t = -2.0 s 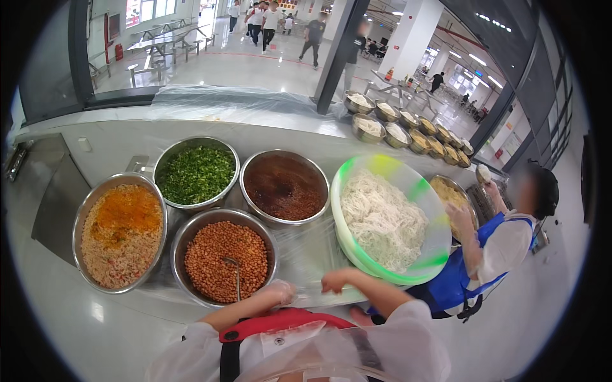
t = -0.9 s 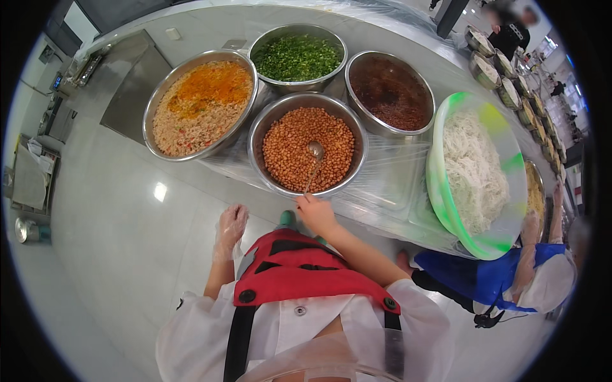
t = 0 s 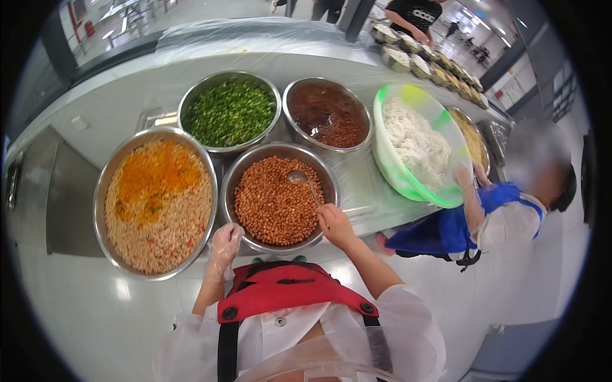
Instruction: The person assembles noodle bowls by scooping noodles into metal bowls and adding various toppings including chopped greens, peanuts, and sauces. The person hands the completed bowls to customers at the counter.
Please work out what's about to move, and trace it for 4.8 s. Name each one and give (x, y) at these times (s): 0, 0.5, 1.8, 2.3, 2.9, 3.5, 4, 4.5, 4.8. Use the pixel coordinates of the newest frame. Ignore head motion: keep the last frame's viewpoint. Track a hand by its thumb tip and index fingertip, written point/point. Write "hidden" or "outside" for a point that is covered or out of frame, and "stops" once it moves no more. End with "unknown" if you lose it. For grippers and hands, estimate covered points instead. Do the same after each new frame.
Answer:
long-handled metal ladle: (312, 193) (295, 203) (355, 143) (334, 131) (335, 128) (324, 151) (299, 194) (306, 186) (313, 154)
metal bowl of white noodles: hidden hidden hidden outside (242, 33) (203, 80) (224, 143) (217, 166) (231, 165)
left hand: (240, 230)/(240, 232) (245, 220)/(245, 223) (248, 226)/(249, 229) (229, 167)/(230, 166) (227, 31)/(221, 40) (189, 78)/(193, 73) (208, 192)/(208, 176) (210, 211)/(212, 196) (230, 207)/(216, 190)
right hand: (319, 216)/(317, 211) (295, 212)/(298, 208) (376, 147)/(368, 148) (336, 132)/(335, 131) (340, 141)/(338, 137) (339, 161)/(335, 157) (306, 198)/(303, 196) (318, 181)/(312, 183) (334, 161)/(326, 160)

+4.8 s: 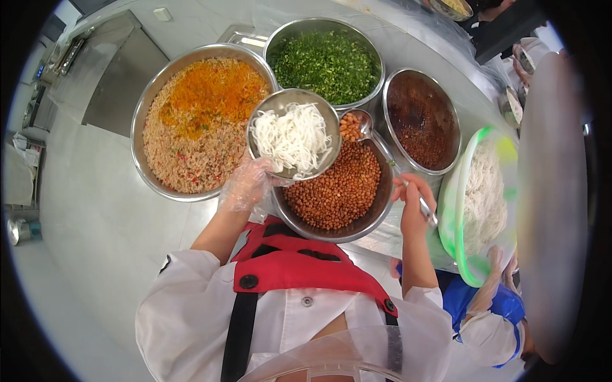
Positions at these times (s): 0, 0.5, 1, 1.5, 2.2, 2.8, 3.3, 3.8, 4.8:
long-handled metal ladle: (388, 160) (331, 53) (334, 69) (266, 85) (188, 105) (169, 134) (181, 140) (195, 109) (377, 90)
metal bowl of white noodles: (294, 135) (252, 89) (197, 55) (208, 74) (93, 158) (85, 172) (89, 178) (84, 177) outside
left hand: (274, 167)/(269, 140) (250, 132)/(254, 112) (212, 105)/(213, 89) (224, 102)/(224, 92) (133, 190)/(137, 175) (128, 199)/(131, 183) (129, 206)/(133, 192) (132, 197)/(131, 186) (226, 16)/(235, 13)
right hand: (406, 183)/(398, 176) (337, 60)/(335, 55) (335, 59)/(332, 63) (281, 99)/(271, 95) (198, 114)/(194, 111) (184, 144)/(176, 140) (196, 147)/(188, 144) (205, 91)/(202, 98) (404, 104)/(394, 98)

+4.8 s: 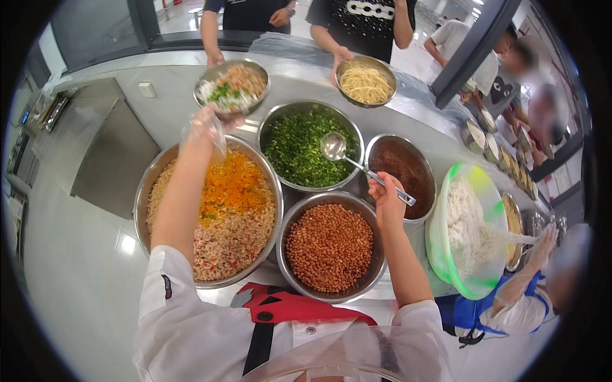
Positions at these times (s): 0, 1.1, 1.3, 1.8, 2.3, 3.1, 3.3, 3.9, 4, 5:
long-handled metal ladle: (364, 170) (316, 164) (299, 168) (332, 157) (353, 225) (347, 258) (305, 253) (216, 246) (219, 248) (248, 206)
metal bowl of yellow noodles: (365, 82) (333, 116) (273, 120) (253, 176) (287, 234) (295, 274) (265, 276) (154, 305) (154, 303) (210, 210)
left hand: (223, 108)/(229, 103) (294, 127)/(302, 121) (235, 145)/(243, 135) (236, 200)/(232, 183) (266, 254)/(253, 231) (284, 290)/(267, 267) (262, 293)/(243, 271) (173, 323)/(162, 307) (171, 322)/(162, 305) (203, 240)/(198, 217)
right hand: (388, 178)/(379, 174) (318, 168)/(317, 165) (297, 166)/(296, 166) (348, 163)/(340, 161) (361, 237)/(360, 232) (368, 277)/(365, 271) (328, 270)/(322, 270) (233, 250)/(229, 250) (236, 252)/(232, 251) (273, 238)/(257, 232)

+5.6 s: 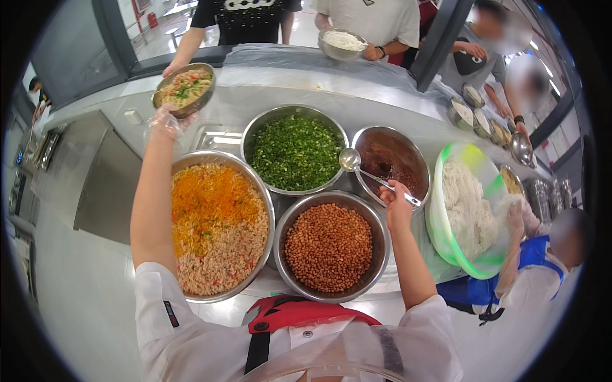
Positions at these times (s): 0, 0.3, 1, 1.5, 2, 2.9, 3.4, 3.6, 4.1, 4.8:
long-handled metal ladle: (377, 179) (389, 184) (370, 174) (379, 183) (402, 176) (352, 243) (327, 245) (315, 198) (283, 170) (247, 214)
metal bowl of yellow noodles: (185, 91) (187, 30) (187, 30) hidden hidden hidden hidden hidden hidden hidden
metal bowl of white noodles: (342, 44) (342, 44) (342, 44) (342, 61) (332, 111) (261, 250) (281, 234) (263, 226) (219, 221) (200, 238)
left hand: (177, 103)/(181, 94) (186, 68)/(192, 81) (306, 61)/(291, 70) (318, 56)/(315, 59) (291, 120)/(295, 115) (246, 283)/(231, 263) (271, 260)/(254, 235) (256, 250)/(240, 230) (220, 253)/(202, 231) (217, 251)/(202, 237)
right hand: (398, 183)/(391, 181) (409, 188)/(402, 186) (370, 177)/(369, 176) (384, 184)/(380, 184) (415, 176)/(410, 177) (369, 237)/(362, 239) (343, 271)/(333, 265) (333, 227)/(326, 223) (280, 163)/(279, 164) (275, 232)/(264, 231)

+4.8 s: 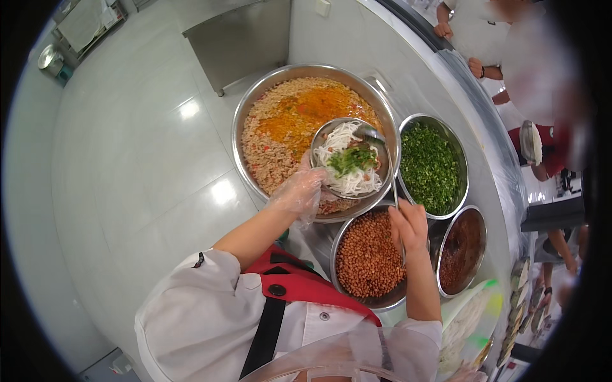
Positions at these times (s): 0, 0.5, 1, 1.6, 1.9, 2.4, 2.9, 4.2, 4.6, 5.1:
long-handled metal ladle: (393, 181) (322, 134) (318, 157) (360, 130) (362, 154) (458, 220) (444, 273) (456, 252) (481, 258) (457, 255)
metal bowl of white noodles: (351, 159) (235, 150) (220, 148) (259, 136) (322, 132) (414, 63) (445, 46) hidden hidden hidden
metal bowl of white noodles: (531, 143) (531, 143) (531, 143) (531, 143) (531, 143) (531, 143) (531, 143) (493, 182) (445, 201) (414, 211)
left hand: (328, 176)/(321, 150) (219, 182)/(210, 156) (207, 180)/(202, 156) (243, 162)/(236, 135) (300, 153)/(297, 128) (392, 69)/(396, 71) (437, 38)/(440, 39) (485, 186)/(485, 180) (426, 204)/(425, 182) (388, 214)/(392, 187)
right hand: (394, 215)/(395, 208) (326, 143)/(324, 138) (329, 171)/(326, 168) (389, 128)/(378, 131) (366, 189)/(361, 171) (471, 240)/(465, 233) (450, 292)/(448, 287) (461, 258)/(457, 253) (486, 271)/(482, 265) (442, 275)/(449, 269)

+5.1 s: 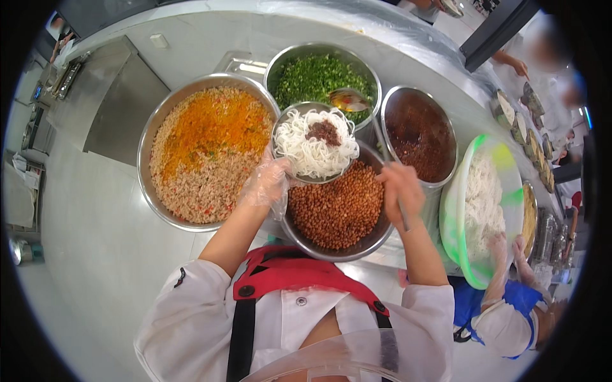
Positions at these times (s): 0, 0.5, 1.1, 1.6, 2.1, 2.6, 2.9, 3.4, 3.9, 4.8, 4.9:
long-handled metal ladle: (383, 149) (345, 200) (359, 124) (310, 107) (330, 89) (211, 113) (183, 108) (188, 113) (182, 135) (387, 151) (387, 157)
metal bowl of white noodles: (314, 142) (257, 154) (228, 156) (227, 159) (235, 149) (191, 165) (151, 195) (138, 204) (169, 150) (236, 2) outside
left hand: (291, 165)/(284, 138) (234, 188)/(225, 163) (216, 198)/(211, 171) (217, 203)/(201, 178) (226, 179)/(229, 170) (195, 193)/(183, 177) (168, 227)/(157, 209) (156, 234)/(145, 216) (174, 175)/(166, 157) (223, 20)/(229, 13) (223, 14)/(229, 7)
right hand: (385, 180)/(383, 170) (349, 209)/(348, 207) (381, 122)/(374, 123) (313, 103)/(310, 106) (349, 87)/(342, 88) (237, 131)/(227, 125) (190, 112)/(188, 110) (192, 97)/(193, 101) (200, 147)/(187, 142) (411, 158)/(404, 156) (412, 166)/(405, 165)

